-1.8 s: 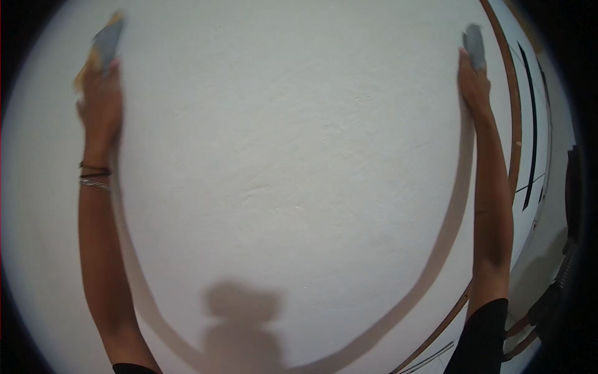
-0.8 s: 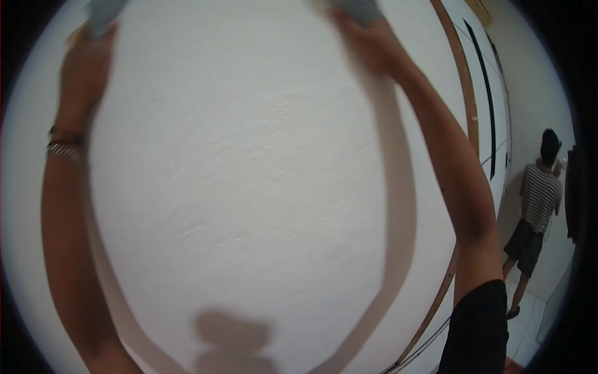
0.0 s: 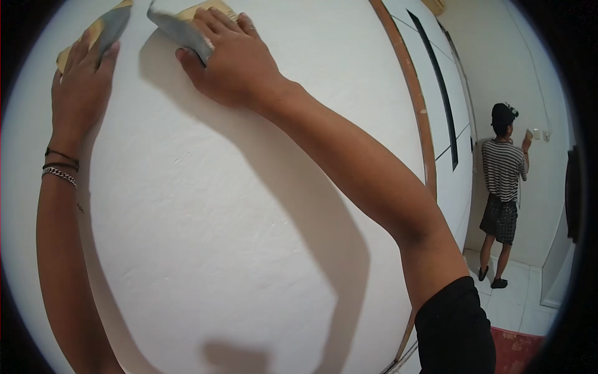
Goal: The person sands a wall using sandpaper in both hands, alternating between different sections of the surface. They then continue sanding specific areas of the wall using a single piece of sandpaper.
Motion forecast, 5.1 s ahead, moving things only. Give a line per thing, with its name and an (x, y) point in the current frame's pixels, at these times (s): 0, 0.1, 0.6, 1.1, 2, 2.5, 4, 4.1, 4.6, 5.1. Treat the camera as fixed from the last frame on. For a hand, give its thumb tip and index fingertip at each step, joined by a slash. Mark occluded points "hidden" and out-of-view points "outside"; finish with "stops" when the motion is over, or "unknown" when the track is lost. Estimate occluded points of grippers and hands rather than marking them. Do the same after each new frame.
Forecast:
gray and yellow sandpaper sheet: (103, 31) (84, 31) (147, 11) (76, 44) (145, 43) (38, 163) (69, 151) (64, 186) (193, 114) (192, 117)
gray and yellow sandpaper sheet: (187, 28) (185, 15) (363, 17) (360, 27) (331, 26) (362, 47) (348, 63) (382, 75) (268, 86) (282, 94)
left hand: (111, 51)/(98, 28) (89, 45)/(75, 32) (157, 28)/(141, 10) (84, 53)/(69, 55) (154, 52)/(137, 49) (54, 165)/(49, 169) (82, 169)/(80, 166) (77, 191)/(79, 193) (204, 137)/(191, 133) (195, 140)/(184, 127)
right hand: (183, 48)/(189, 27) (179, 36)/(185, 9) (347, 22)/(351, 31) (348, 32)/(352, 32) (325, 35)/(338, 29) (350, 55)/(354, 58) (343, 77)/(340, 77) (365, 83)/(370, 83) (274, 108)/(275, 87) (280, 112)/(288, 89)

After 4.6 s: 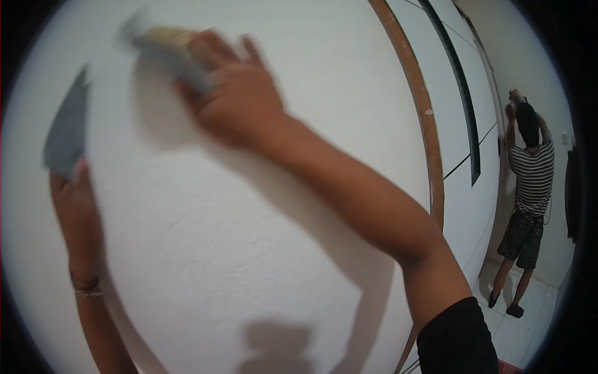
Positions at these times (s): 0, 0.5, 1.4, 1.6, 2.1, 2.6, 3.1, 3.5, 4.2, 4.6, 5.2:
gray and yellow sandpaper sheet: (67, 129) (80, 131) (68, 131) (22, 189) (63, 152) hidden hidden hidden hidden hidden hidden
gray and yellow sandpaper sheet: (168, 50) (202, 61) (90, 105) (319, 24) (82, 128) outside (422, 23) (19, 215) (33, 216) (435, 84) (333, 123)
left hand: (80, 166)/(75, 158) (87, 166)/(72, 148) (80, 146)/(73, 134) (40, 213)/(37, 201) (79, 176)/(72, 160) (13, 236)/(11, 232) unknown
right hand: (181, 90)/(189, 52) (204, 97)/(214, 51) (109, 125)/(109, 87) (292, 50)/(312, 60) (99, 158)/(97, 112) (227, 37)/(281, 10) (374, 48)/(384, 56) (60, 258)/(11, 195) (95, 252)/(41, 158) (406, 108)/(404, 106) (310, 168)/(324, 123)

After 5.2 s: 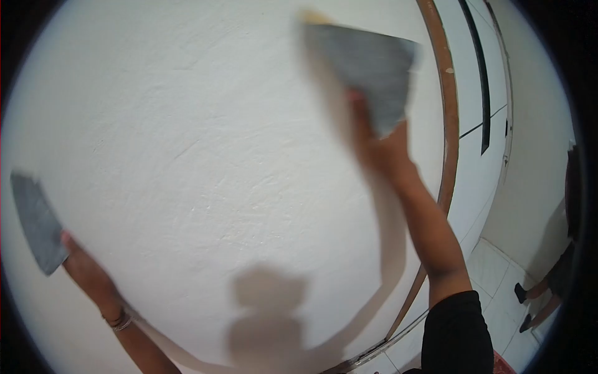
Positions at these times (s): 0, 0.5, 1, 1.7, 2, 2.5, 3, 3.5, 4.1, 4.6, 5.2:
gray and yellow sandpaper sheet: (39, 223) (113, 152) (55, 267) (73, 301) (158, 230) (111, 309) (144, 347) (132, 340) (175, 346) (151, 341) (159, 328)
gray and yellow sandpaper sheet: (366, 71) (212, 154) (423, 85) (443, 114) (239, 223) (397, 164) (433, 207) (410, 228) (296, 293) (277, 292) (305, 253)
left hand: (64, 237)/(70, 223) (138, 203)/(111, 179) (77, 265)/(89, 258) (91, 288)/(101, 282) (177, 259)/(146, 247) (137, 301)/(138, 299) (159, 337)/(169, 335) (157, 332)/(170, 332) (186, 342)/(178, 338) (173, 341)/(166, 337) (185, 325)/(160, 323)
right hand: (352, 95)/(359, 71) (242, 178)/(220, 134) (405, 104)/(425, 93) (418, 128)/(431, 124) (267, 230)/(249, 197) (361, 186)/(383, 165) (409, 217)/(412, 209) (374, 239)/(380, 230) (280, 305)/(284, 286) (277, 294)/(277, 277) (301, 279)/(297, 258)

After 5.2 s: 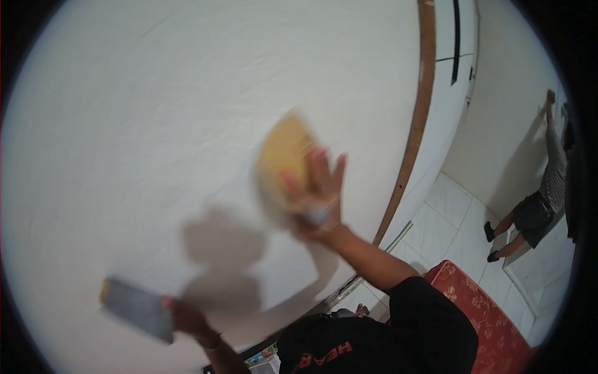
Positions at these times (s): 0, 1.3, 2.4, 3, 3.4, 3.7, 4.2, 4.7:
gray and yellow sandpaper sheet: (138, 309) (130, 310) (67, 308) (74, 191) (16, 247) (39, 135) hidden hidden
gray and yellow sandpaper sheet: (290, 166) (378, 109) (374, 92) (238, 83) (367, 22) outside outside outside
left hand: (164, 294)/(137, 302) (155, 287)/(146, 287) (88, 293)/(90, 285) (100, 214)/(68, 184) (43, 232)/(43, 234) (68, 158)/(40, 142) unknown
right hand: (287, 201)/(282, 172) (362, 130)/(375, 103) (356, 110)/(362, 89) (266, 137)/(249, 92) (344, 44)/(368, 23) (270, 30)/outside outside outside

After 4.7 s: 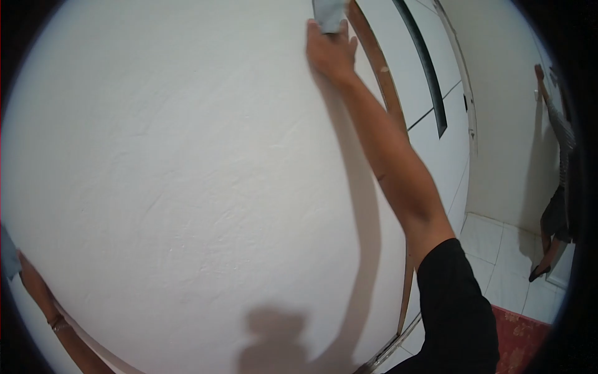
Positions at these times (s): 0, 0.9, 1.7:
left hand: (24, 254)/(22, 246) (30, 124)/(25, 113) unknown
right hand: (314, 22)/(337, 27) outside outside

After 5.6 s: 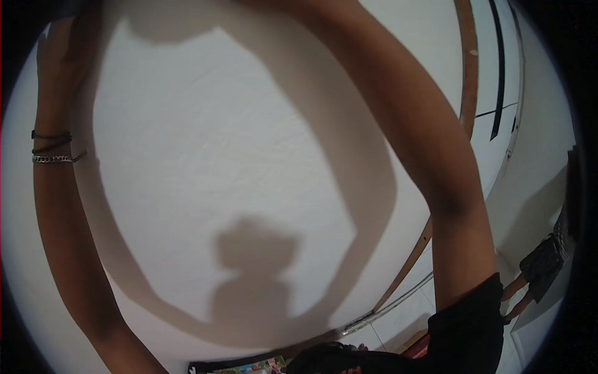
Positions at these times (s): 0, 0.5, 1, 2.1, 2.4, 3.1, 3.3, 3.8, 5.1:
gray and yellow sandpaper sheet: hidden hidden (17, 206) (35, 248) (56, 195) (86, 202) (60, 246) (155, 171) (166, 296)
gray and yellow sandpaper sheet: hidden hidden (445, 27) (462, 82) (360, 53) (280, 154) (408, 96) (355, 102) (314, 238)

